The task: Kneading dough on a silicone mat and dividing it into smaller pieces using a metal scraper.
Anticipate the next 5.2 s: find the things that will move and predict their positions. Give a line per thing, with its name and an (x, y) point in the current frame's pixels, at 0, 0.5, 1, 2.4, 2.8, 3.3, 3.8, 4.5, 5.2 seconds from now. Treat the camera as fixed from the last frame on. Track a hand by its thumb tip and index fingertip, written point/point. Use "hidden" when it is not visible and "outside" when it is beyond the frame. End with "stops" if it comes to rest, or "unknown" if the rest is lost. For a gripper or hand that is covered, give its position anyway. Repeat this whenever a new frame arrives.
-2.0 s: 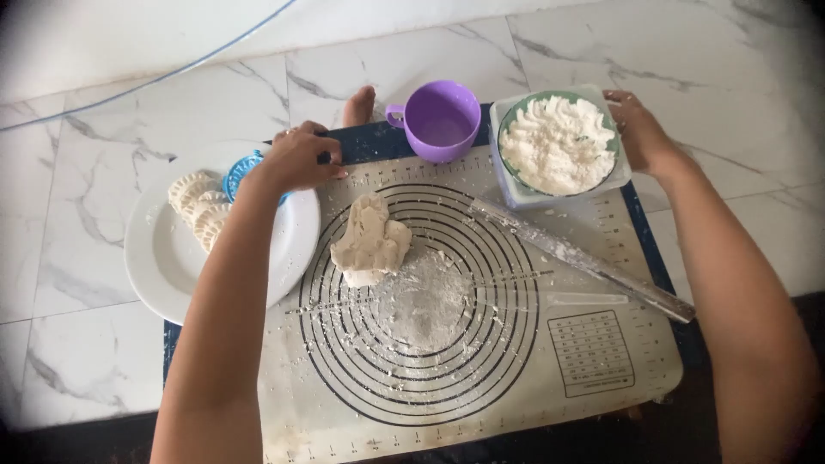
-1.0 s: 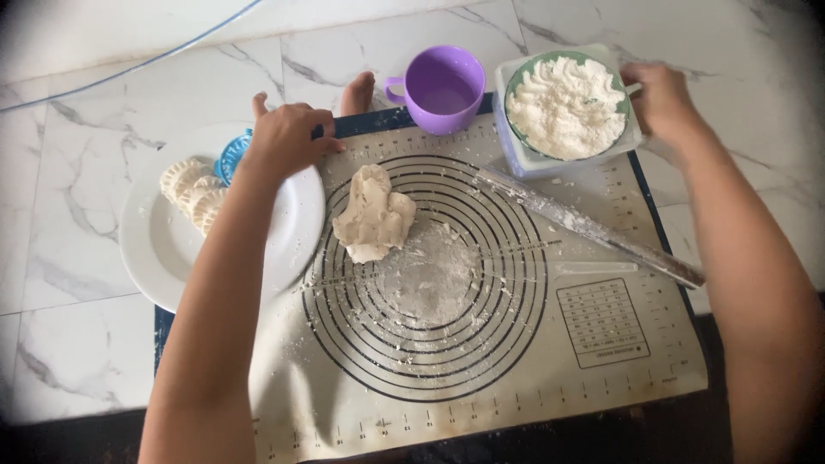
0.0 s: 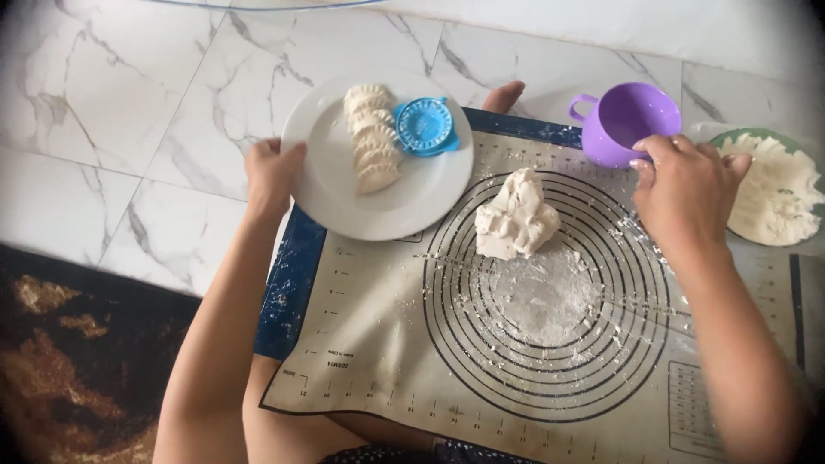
white plate with dumplings: (376, 155) (388, 164) (400, 165) (386, 159) (377, 149) stops
lump of white dough: (517, 217) (517, 217) (517, 217) (517, 217) (517, 217) (507, 207) (527, 232) (532, 222) (538, 231)
left hand: (298, 149)/(292, 148) (309, 173)/(305, 174) (342, 197)/(321, 187) (325, 177)/(295, 170) (327, 181)/(272, 162) (531, 224)/(491, 180) (503, 222)/(515, 207) (524, 200)/(521, 212) (527, 214)/(534, 183)
right hand: (647, 165)/(642, 145) (644, 177)/(639, 159) (639, 177)/(638, 158) (620, 187)/(619, 167) (606, 186)/(607, 173) (511, 176)/(515, 161) (534, 208)/(526, 195) (557, 179)/(531, 220) (575, 184)/(550, 214)

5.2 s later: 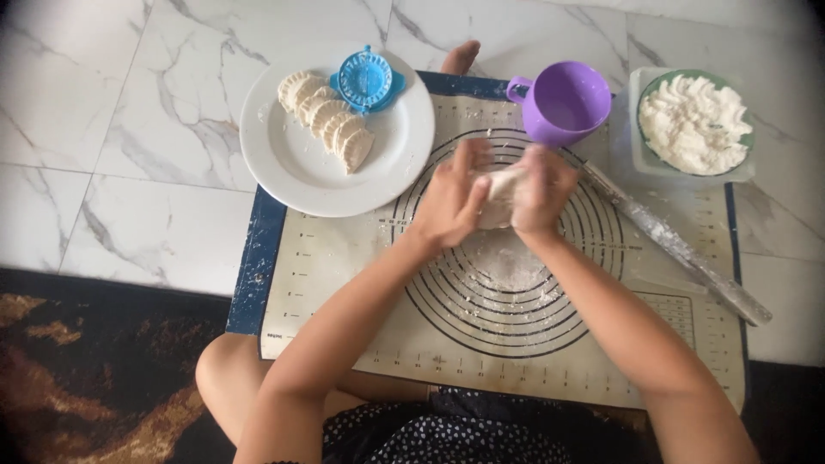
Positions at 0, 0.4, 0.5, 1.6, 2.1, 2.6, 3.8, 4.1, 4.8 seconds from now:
lump of white dough: (501, 196) (464, 238) (443, 249) (547, 187) (519, 227) (516, 227) (501, 228) (504, 234) (504, 234)
metal rolling pin: (674, 241) (674, 241) (674, 241) (674, 241) (674, 241) (674, 241) (674, 241) (681, 220) (580, 83)
translucent dough scraper: (665, 278) (665, 278) (665, 278) hidden hidden hidden (656, 219) (665, 225) (586, 113)
left hand: (489, 177)/(494, 149) (361, 140)/(394, 102) (359, 132)/(386, 98) (404, 147)/(423, 118) (463, 165)/(463, 139) (537, 263)/(531, 174) (510, 192)/(474, 190) (504, 192)/(464, 202) (482, 177)/(459, 164)
right hand: (531, 147)/(511, 178) (498, 198)/(482, 228) (457, 226)/(461, 242) (591, 134)/(578, 163) (539, 158)/(536, 205) (584, 217)/(580, 200) (674, 253)/(656, 236) (659, 242)/(685, 221) (534, 141)/(588, 109)

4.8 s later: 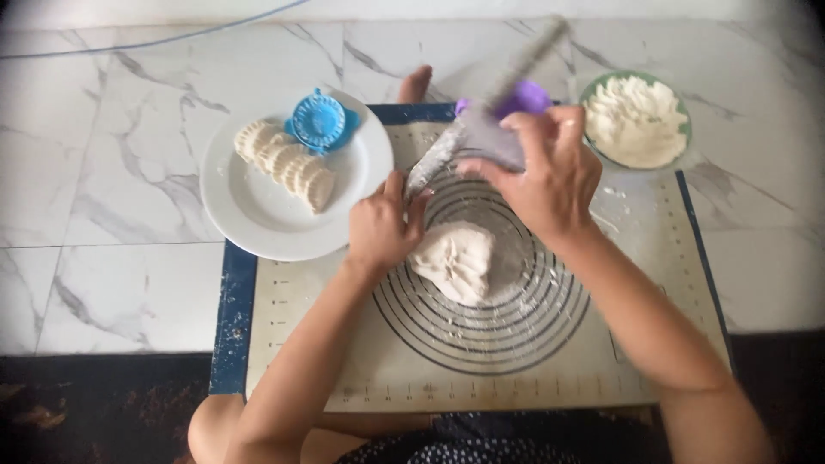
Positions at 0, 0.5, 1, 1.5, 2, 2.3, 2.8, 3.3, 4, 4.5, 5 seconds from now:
metal rolling pin: (485, 107) (500, 137) (492, 130) (505, 117) (507, 118) (507, 121) (512, 115) (506, 119) (516, 115) (515, 97) (527, 103)
translucent dough scraper: (490, 139) (500, 152) (438, 185) (433, 198) (431, 196) (512, 140) (492, 153) (492, 152) (433, 200) (533, 120) (530, 132)
left hand: (427, 198)/(404, 187) (431, 209)/(412, 200) (431, 205)/(412, 200) (434, 203)/(417, 188) (430, 202)/(415, 181) (435, 197)/(415, 179) (434, 191)/(420, 179) (419, 187)/(416, 184) (422, 199)/(411, 183) (433, 203)/(421, 180) (426, 198)/(420, 171)
right hand: (464, 161)/(509, 125) (511, 162)/(509, 157) (461, 185)/(459, 189) (459, 195)/(453, 197) (464, 192)/(457, 198) (532, 149)/(516, 148) (516, 163)/(503, 166) (518, 155)/(500, 160) (463, 196)/(456, 197) (553, 131)/(542, 127) (558, 145)/(539, 145)

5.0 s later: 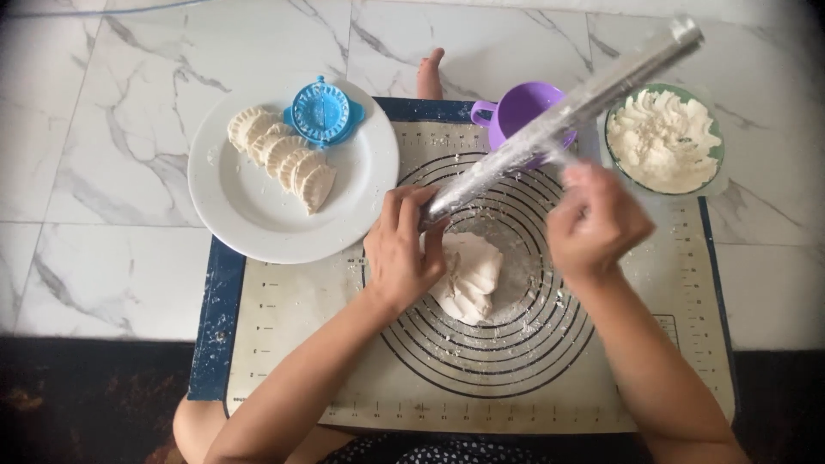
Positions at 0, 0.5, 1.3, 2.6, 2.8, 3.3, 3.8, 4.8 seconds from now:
metal rolling pin: (558, 124) (539, 112) (544, 117) (547, 136) (540, 133) (547, 127) (539, 126) (523, 144)
translucent dough scraper: (557, 153) (527, 157) (439, 219) (533, 163) (436, 219) (434, 220) (434, 214) (452, 198)
left hand: (438, 215)/(434, 187) (441, 222)/(432, 189) (444, 225)/(430, 201) (428, 225)/(433, 194) (431, 224)/(432, 194) (431, 215)/(424, 183) (432, 215)/(421, 194) (411, 209)/(413, 184)
right hand: (586, 170)/(565, 167) (562, 167)/(541, 167) (479, 216)/(465, 217) (556, 175)/(539, 177) (481, 211)/(466, 219) (463, 222)/(462, 222) (470, 214)/(462, 218) (486, 206)/(473, 208)

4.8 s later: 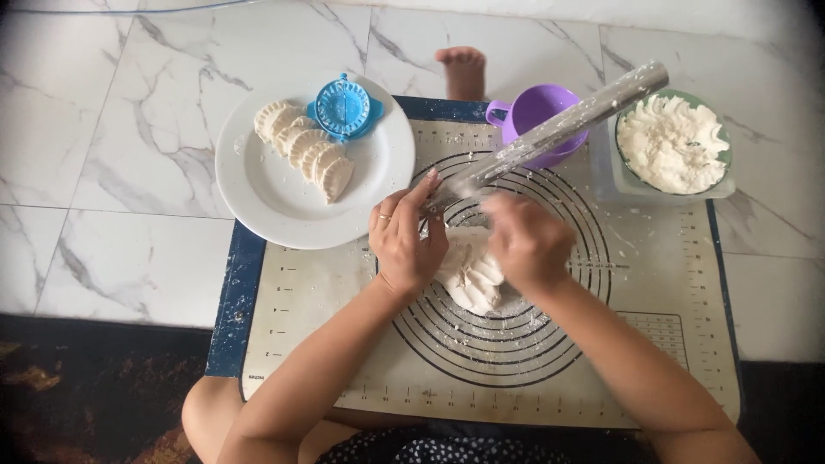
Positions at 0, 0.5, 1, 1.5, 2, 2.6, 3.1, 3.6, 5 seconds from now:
metal rolling pin: (541, 139) (545, 148) (540, 127) (541, 129) (521, 122) (467, 108) (450, 125) (454, 136) (463, 152)
translucent dough scraper: (468, 191) (493, 179) (515, 164) (522, 162) (477, 186) (480, 210) (495, 235) (502, 240) (493, 223)
left hand: (429, 199)/(434, 174) (431, 203)/(436, 175) (449, 202)/(430, 175) (456, 211)/(431, 169) (457, 206)/(411, 161) (439, 206)/(403, 164) (431, 205)/(415, 171) (431, 211)/(422, 178) (420, 210)/(425, 188)
right hand: (501, 199)/(488, 201) (519, 188)/(508, 188) (543, 178)/(527, 178) (544, 176)/(535, 172) (497, 196)/(494, 191) (501, 210)/(500, 204) (505, 244)/(492, 239) (525, 240)/(518, 238) (514, 227)/(504, 218)

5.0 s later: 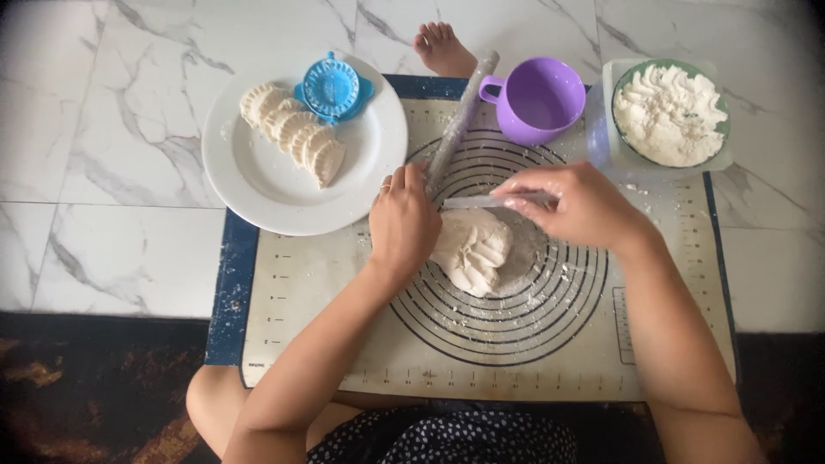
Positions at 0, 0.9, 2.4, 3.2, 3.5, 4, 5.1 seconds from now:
lump of white dough: (472, 250) (472, 250) (452, 231) (495, 185) (480, 211) (457, 215) (450, 251)
metal rolling pin: (458, 131) (454, 136) (446, 148) (444, 152) (452, 138) (441, 133) (438, 128)
translucent dough scraper: (487, 201) (534, 248) (598, 254) stops
left hand: (415, 193)/(420, 170) (405, 165)/(403, 133) (401, 154)/(388, 129) (411, 157)/(405, 137) (415, 178)/(433, 158) (399, 189)/(414, 146) (402, 179)/(400, 143)
right hand: (510, 206)/(500, 197) (581, 276)/(555, 254) (442, 235)/(453, 219) (495, 148)/(490, 164) (469, 204)/(491, 196) (453, 222)/(448, 197) (448, 261)/(439, 243)

